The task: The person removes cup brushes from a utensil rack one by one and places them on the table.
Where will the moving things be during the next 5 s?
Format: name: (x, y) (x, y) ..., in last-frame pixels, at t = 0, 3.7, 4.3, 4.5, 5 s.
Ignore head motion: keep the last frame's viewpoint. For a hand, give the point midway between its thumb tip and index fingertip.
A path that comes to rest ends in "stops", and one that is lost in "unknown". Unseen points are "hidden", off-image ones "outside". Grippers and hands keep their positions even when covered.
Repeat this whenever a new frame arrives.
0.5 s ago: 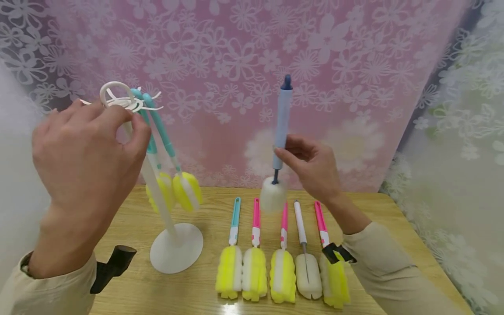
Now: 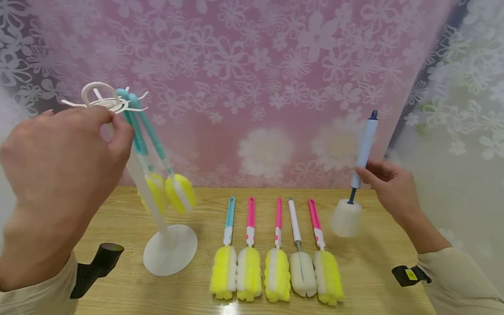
white sponge brush with pale blue handle: (358, 175) (350, 246) stops
yellow sponge brush with teal handle: (165, 159) (165, 159) (165, 159) (157, 166) (154, 165)
left hand: (112, 131) (100, 123) (117, 117) stops
right hand: (362, 168) (268, 197) (187, 175) (166, 163) (162, 164)

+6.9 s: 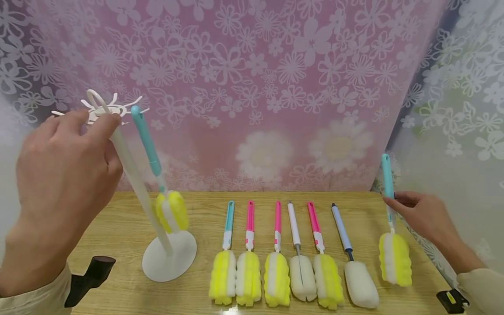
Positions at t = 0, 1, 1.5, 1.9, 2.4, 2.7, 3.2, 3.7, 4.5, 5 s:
yellow sponge brush with teal handle: (391, 219) (372, 245) (370, 248) stops
right hand: (390, 198) (368, 228) (365, 233) (367, 230) (345, 199) (303, 188) (217, 176) (169, 168) (160, 166) (159, 167)

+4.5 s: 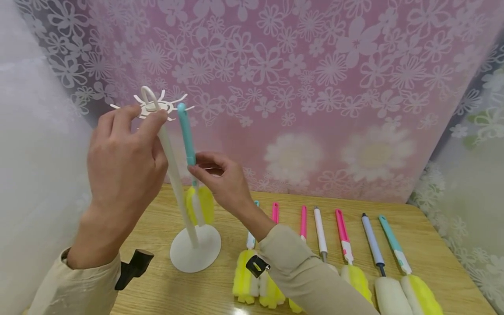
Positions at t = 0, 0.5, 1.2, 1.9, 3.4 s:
yellow sponge brush with teal handle: (192, 164) (192, 164) (283, 149) (442, 182) (437, 270)
right hand: (197, 162) (197, 163) (289, 149) (446, 179) (429, 249)

